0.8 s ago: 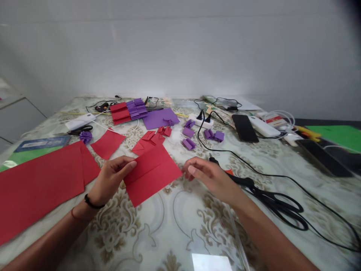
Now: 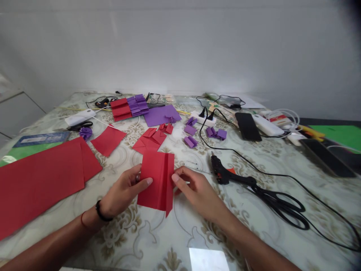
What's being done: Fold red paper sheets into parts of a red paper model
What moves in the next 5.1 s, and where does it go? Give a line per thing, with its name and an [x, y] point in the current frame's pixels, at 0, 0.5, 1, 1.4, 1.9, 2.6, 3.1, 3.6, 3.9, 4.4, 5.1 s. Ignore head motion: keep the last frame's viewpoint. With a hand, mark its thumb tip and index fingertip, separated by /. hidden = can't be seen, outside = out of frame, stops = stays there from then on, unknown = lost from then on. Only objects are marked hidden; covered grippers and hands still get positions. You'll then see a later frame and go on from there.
creased red paper sheet: [156, 182] [161, 198] [167, 226] [163, 211] [156, 201] [162, 186] [161, 182] [163, 181] [162, 180] [163, 188] [175, 198]
left hand: [155, 178]/[158, 171] [149, 173]/[150, 170] [161, 195]/[160, 201] [155, 185]/[155, 192] [148, 174]/[147, 179] [151, 180]/[157, 173] unknown
right hand: [170, 175]/[174, 182] [168, 188]/[170, 192] [164, 197]/[163, 199] [176, 196]/[173, 198] [171, 188]/[168, 178] [163, 191]/[165, 169] [175, 174]/[174, 168] [177, 177]/[177, 179] [181, 174]/[176, 172] [200, 184]/[182, 179] [170, 188]/[167, 189]

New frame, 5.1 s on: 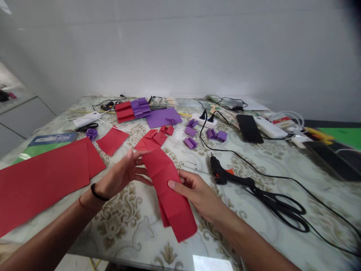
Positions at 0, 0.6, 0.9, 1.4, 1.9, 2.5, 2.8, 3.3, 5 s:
creased red paper sheet: [170, 193] [163, 207] [164, 204] [169, 206] [169, 205] [164, 189] [169, 177] [168, 179] [173, 178]
left hand: [142, 155]/[158, 156] [167, 184]/[162, 166] [166, 184]/[154, 198] [167, 189]/[152, 202] [169, 192]/[164, 199] [153, 187]/[162, 174] [146, 174]/[152, 166] [146, 176]/[156, 163] [149, 174]/[155, 162]
right hand: [166, 183]/[164, 185] [170, 177]/[165, 176] [170, 178]/[167, 182] [168, 181]/[167, 185] [170, 179]/[169, 183] [179, 170]/[182, 177] [193, 161]/[193, 165] [188, 165]/[189, 169] [198, 159]/[195, 163]

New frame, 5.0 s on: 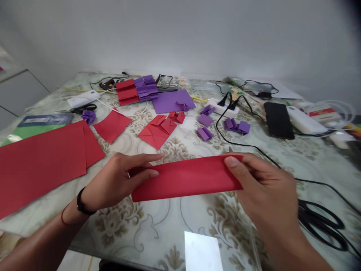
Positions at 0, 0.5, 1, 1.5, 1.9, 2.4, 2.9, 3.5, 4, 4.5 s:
creased red paper sheet: [187, 178] [191, 178] [192, 177] [180, 188] [176, 194] [173, 179] [174, 190] [177, 223] [178, 225] [178, 220]
left hand: [156, 171]/[164, 157] [152, 173]/[166, 162] [150, 169]/[166, 161] [166, 184]/[181, 164] [164, 184]/[186, 171] [163, 174]/[180, 157] [170, 179]/[173, 161] [173, 182]/[158, 195] [171, 180]/[161, 194] [168, 176]/[176, 169]
right hand: [224, 156]/[217, 161] [229, 155]/[225, 156] unknown

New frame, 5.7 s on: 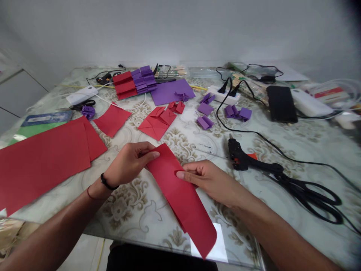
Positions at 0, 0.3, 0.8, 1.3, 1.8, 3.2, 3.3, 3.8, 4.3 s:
creased red paper sheet: [179, 193] [174, 181] [170, 173] [161, 160] [156, 150] [163, 155] [167, 162] [193, 210] [188, 210]
left hand: [162, 153]/[157, 161] [155, 147]/[151, 154] [153, 143]/[149, 149] [142, 135]/[140, 138] [133, 129]/[131, 130] [140, 132]/[139, 135] [147, 138]/[144, 142] [168, 163]/[160, 176] [171, 172]/[164, 181]
right hand: [173, 171]/[179, 186] [174, 173]/[184, 183] [174, 172]/[184, 180] [175, 174]/[184, 182] [193, 161]/[195, 169] [179, 176]/[186, 180] [183, 168]/[180, 169] [181, 167]/[184, 178] [178, 166]/[176, 171]

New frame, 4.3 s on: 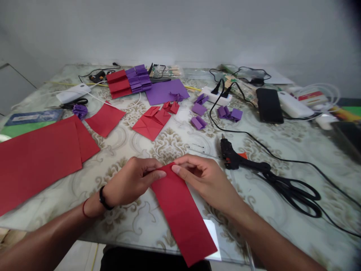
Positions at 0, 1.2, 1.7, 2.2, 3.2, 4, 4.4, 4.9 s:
creased red paper sheet: [181, 211] [149, 169] [160, 160] [169, 173] [168, 179] [162, 176] [167, 180] [167, 179]
left hand: [165, 172]/[158, 182] [125, 129]/[124, 132] [134, 130]/[132, 135] [156, 172]/[148, 185] [161, 171]/[152, 184] [158, 164]/[150, 177] [163, 168]/[151, 181] [164, 168]/[153, 181]
right hand: [171, 166]/[170, 171] [180, 179]/[187, 188] [192, 166]/[175, 170] [187, 160]/[187, 169] [190, 155]/[191, 169] [181, 154]/[189, 178] [188, 149]/[188, 168] [194, 147]/[198, 167]

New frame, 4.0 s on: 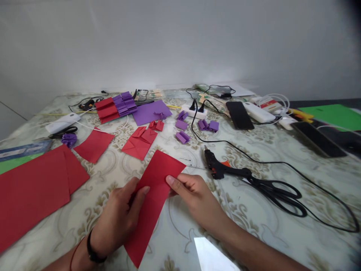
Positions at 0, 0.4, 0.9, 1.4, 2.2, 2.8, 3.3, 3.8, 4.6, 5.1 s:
creased red paper sheet: [150, 200] [155, 203] [154, 202] [156, 204] [153, 216] [158, 224] [161, 248] [124, 186] [151, 193] [147, 186]
left hand: [146, 187]/[139, 202] [151, 190]/[141, 206] [151, 191]/[143, 206] [152, 190]/[143, 208] [153, 191]/[142, 209] [148, 181]/[147, 181] [157, 196]/[158, 197] [110, 154]/[108, 156] [144, 188]/[143, 172] [144, 188]/[144, 201]
right hand: [163, 176]/[176, 198] [169, 170]/[173, 187] [173, 168]/[182, 185] [173, 168]/[184, 187] [171, 171]/[173, 188] [164, 181]/[173, 197] [155, 203]/[169, 217] [171, 239]/[183, 256] [165, 188]/[158, 180] [195, 161]/[172, 168]

